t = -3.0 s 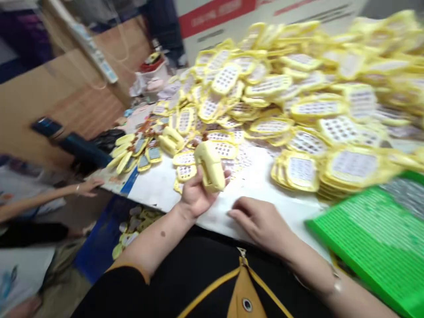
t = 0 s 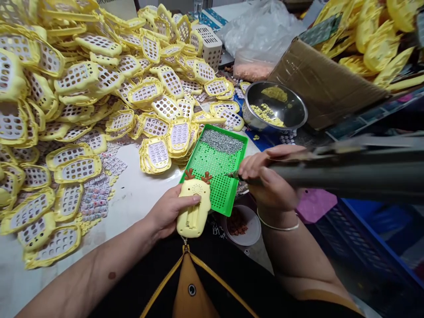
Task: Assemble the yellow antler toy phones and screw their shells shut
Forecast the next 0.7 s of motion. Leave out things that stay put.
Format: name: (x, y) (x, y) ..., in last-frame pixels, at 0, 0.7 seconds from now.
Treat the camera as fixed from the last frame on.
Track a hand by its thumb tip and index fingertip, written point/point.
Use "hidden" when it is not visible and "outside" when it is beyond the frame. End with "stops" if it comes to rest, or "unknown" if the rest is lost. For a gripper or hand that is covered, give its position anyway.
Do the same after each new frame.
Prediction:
dark electric screwdriver: (351, 172) (366, 174)
right hand: (259, 168)/(265, 155) (240, 192)/(241, 173)

